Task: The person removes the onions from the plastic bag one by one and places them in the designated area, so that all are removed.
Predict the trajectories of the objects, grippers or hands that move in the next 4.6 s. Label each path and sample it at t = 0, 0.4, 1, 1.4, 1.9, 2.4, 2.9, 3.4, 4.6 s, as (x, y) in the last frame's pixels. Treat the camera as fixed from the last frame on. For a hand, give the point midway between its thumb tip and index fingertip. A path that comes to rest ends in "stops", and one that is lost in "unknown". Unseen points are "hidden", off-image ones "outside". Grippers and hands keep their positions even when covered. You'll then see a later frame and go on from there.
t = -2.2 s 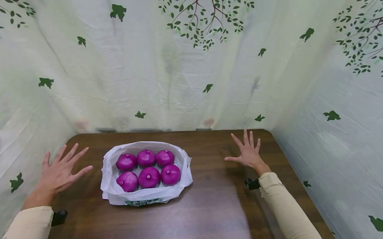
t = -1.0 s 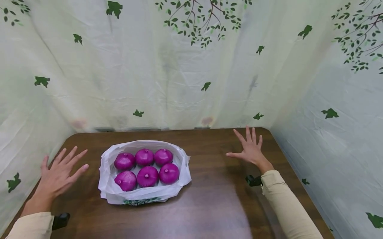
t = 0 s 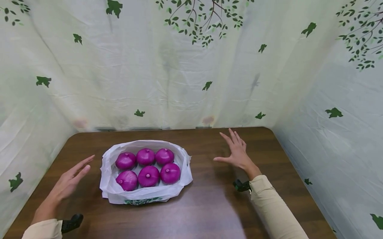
left hand: (87, 161) (91, 161) (95, 161) (97, 166) stops
right hand: (212, 145) (204, 147) (193, 151) (187, 155) (177, 161) (170, 164) (167, 165) (165, 167) (162, 171)

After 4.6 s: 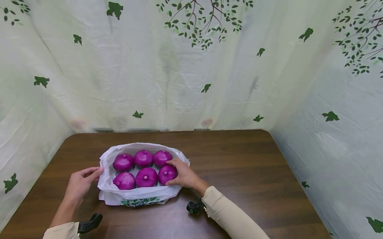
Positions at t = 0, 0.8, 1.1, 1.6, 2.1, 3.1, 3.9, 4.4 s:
purple onion: (168, 175) (167, 176) (167, 174) (171, 170) (176, 163) (193, 155) (202, 153) (205, 153)
right hand: (161, 172) (160, 175) (160, 173) (163, 169) (169, 163) (187, 154) (195, 152) (199, 152)

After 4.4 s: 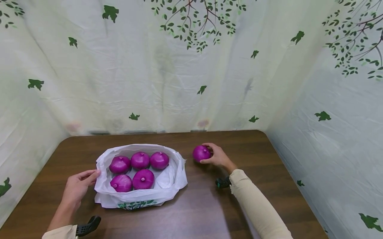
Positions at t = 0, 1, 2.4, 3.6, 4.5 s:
right hand: (196, 153) (199, 153) (196, 151) (159, 158) (139, 170)

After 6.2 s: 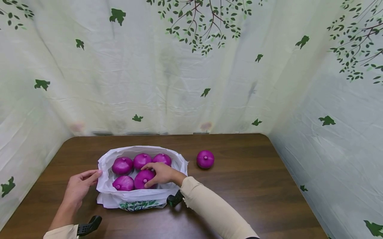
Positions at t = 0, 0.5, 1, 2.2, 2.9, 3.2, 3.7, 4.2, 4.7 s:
purple onion: (145, 180) (151, 173) (160, 169) (190, 155) (210, 148) (216, 148) (223, 151) (225, 156) (224, 159)
right hand: (138, 178) (145, 171) (153, 165) (183, 151) (204, 143) (212, 144) (218, 147) (220, 152) (219, 155)

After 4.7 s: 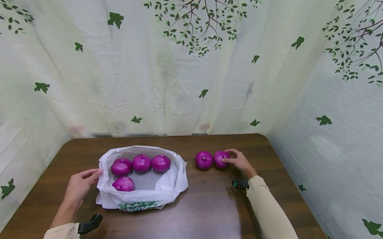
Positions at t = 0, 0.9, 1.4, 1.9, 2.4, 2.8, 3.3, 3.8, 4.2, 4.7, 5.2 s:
right hand: (218, 155) (217, 152) (214, 148) (200, 146) (180, 150) (164, 155) (145, 162) (131, 168) (124, 174) (122, 181) (118, 183)

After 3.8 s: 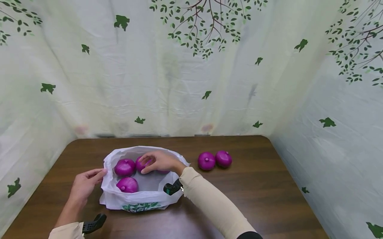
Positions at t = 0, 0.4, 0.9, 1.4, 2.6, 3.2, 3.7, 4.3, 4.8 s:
purple onion: (127, 185) (127, 185) (127, 185) (128, 185) (132, 181) (145, 173) (157, 170) (171, 166) (182, 163)
right hand: (135, 168) (128, 174) (125, 181) (122, 183) (127, 175) (142, 168) (154, 164) (168, 161) (179, 158)

